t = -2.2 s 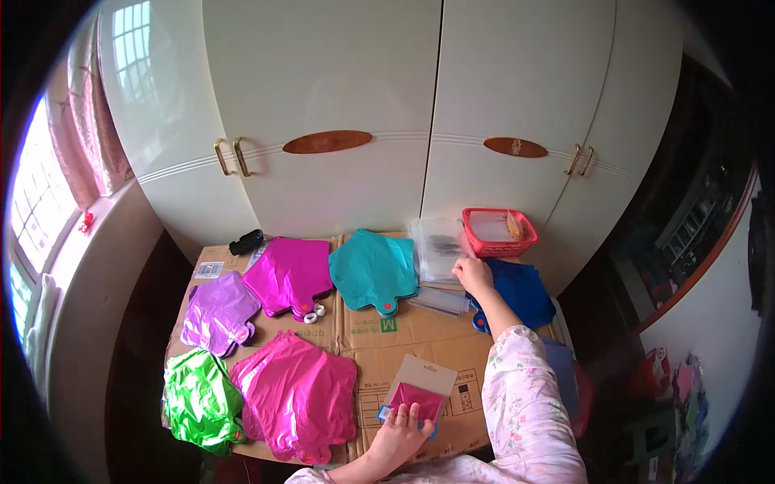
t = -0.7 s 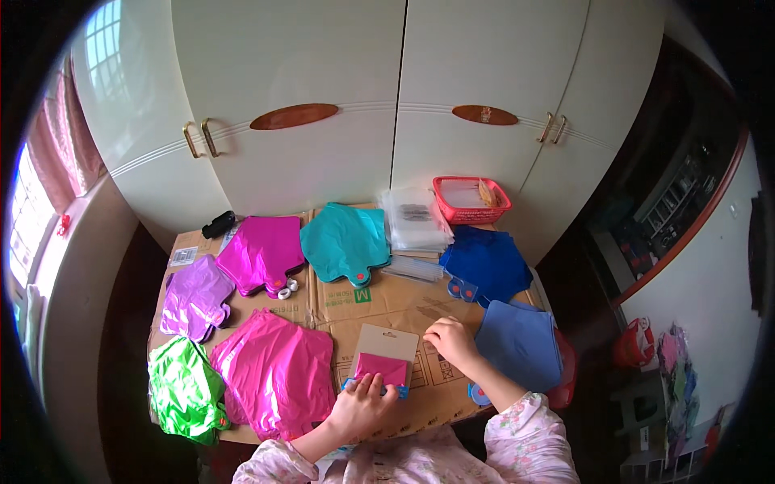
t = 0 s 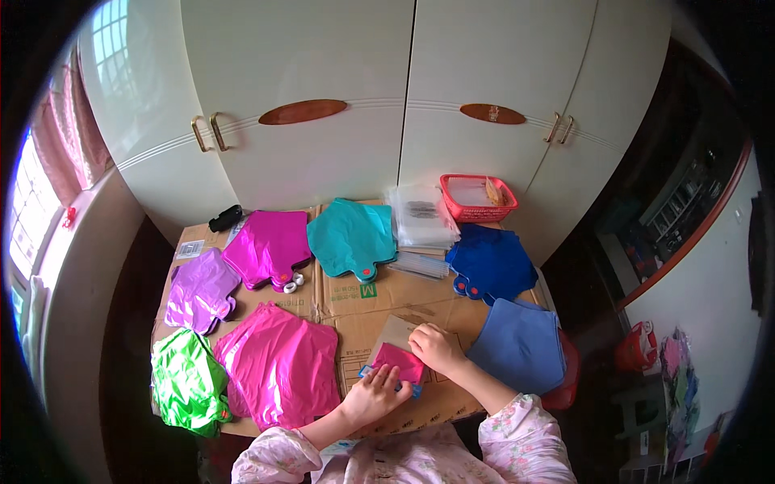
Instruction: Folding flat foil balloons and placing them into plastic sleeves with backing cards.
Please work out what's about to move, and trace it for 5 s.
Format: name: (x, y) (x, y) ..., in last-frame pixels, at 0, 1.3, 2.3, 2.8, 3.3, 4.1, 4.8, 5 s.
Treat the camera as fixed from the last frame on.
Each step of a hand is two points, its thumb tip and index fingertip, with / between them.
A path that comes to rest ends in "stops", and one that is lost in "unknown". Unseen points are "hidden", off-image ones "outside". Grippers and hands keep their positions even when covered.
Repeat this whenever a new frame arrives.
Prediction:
backing card with folded pink foil balloon: (398, 357) (402, 342) (407, 337) (396, 343) (395, 340) (403, 348) (390, 352) (389, 352)
clear plastic sleeve: (423, 327) (407, 322) (407, 318) (397, 327) (394, 330) (405, 334) (388, 337) (385, 337)
left hand: (395, 392)/(402, 382) (398, 377)/(404, 363) (384, 386)/(386, 370) (368, 373)/(370, 374) (368, 372)/(369, 376) (373, 376)/(374, 377) stops
right hand: (411, 342)/(416, 341) (425, 330)/(428, 315) (429, 368)/(421, 371) (423, 377)/(413, 375) (421, 371)/(418, 379) (411, 376)/(415, 362) (410, 378)/(410, 367) (409, 376)/(408, 369)

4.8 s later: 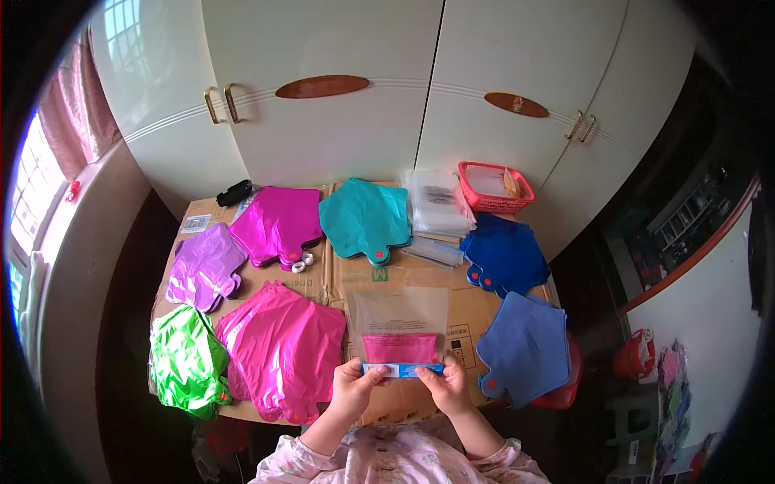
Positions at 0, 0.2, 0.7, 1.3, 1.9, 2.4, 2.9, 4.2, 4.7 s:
backing card with folded pink foil balloon: (401, 340) (399, 339) (391, 328) (397, 328) (393, 366) (389, 368) (392, 372) (393, 335) (392, 334)
clear plastic sleeve: (400, 324) (397, 323) (390, 317) (400, 315) (403, 361) (399, 364) (397, 370) (393, 332) (392, 332)
left hand: (382, 367)/(385, 364) (378, 366)/(382, 363) (374, 361)/(376, 361) (378, 363)/(377, 355) (354, 384)/(357, 379) (351, 382)/(353, 377) (351, 384)/(353, 378) (385, 378)/(392, 362) (386, 374)/(389, 363)
right hand: (419, 368)/(420, 356) (419, 366)/(417, 359) (417, 369)/(413, 365) (414, 363)/(413, 360) (452, 343)/(444, 336) (444, 355)/(442, 353) (445, 364)/(439, 359) (445, 260)/(446, 258) (446, 255)/(448, 253)

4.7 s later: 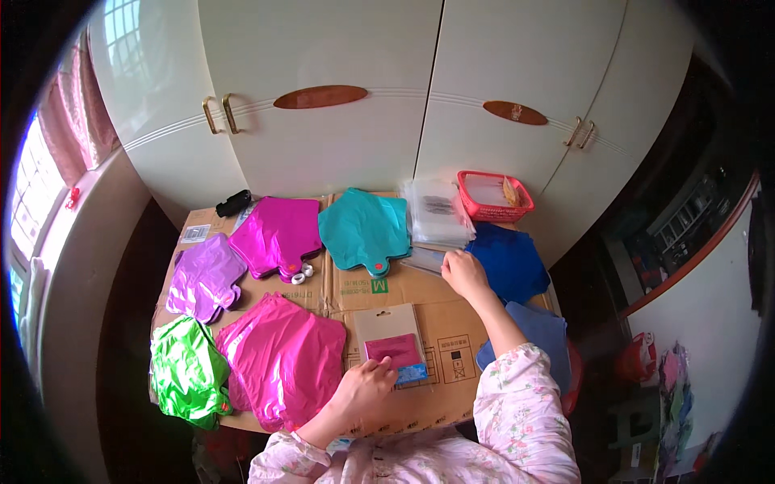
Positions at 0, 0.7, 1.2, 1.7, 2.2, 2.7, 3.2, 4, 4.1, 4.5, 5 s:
thin clear plastic straw: (427, 254) (408, 394) (420, 371) hidden hidden hidden hidden hidden hidden hidden hidden
left hand: (386, 385)/(389, 374) (387, 391)/(385, 382) (389, 391)/(389, 384) (386, 392)/(387, 384) (390, 398)/(392, 385) (417, 400)/(417, 392) (412, 395)/(409, 391) (355, 406)/(360, 393) (357, 400)/(359, 394) (365, 382)/(357, 383) (374, 385)/(365, 375)
right hand: (444, 266)/(447, 264) (416, 412)/(415, 407) (415, 400)/(417, 388) (422, 383)/(420, 369) (428, 380)/(420, 370) (434, 384)/(420, 371) (429, 394)/(418, 379) (417, 392)/(420, 381) (419, 391)/(422, 382) (417, 383)/(418, 372) (419, 372)/(430, 348)

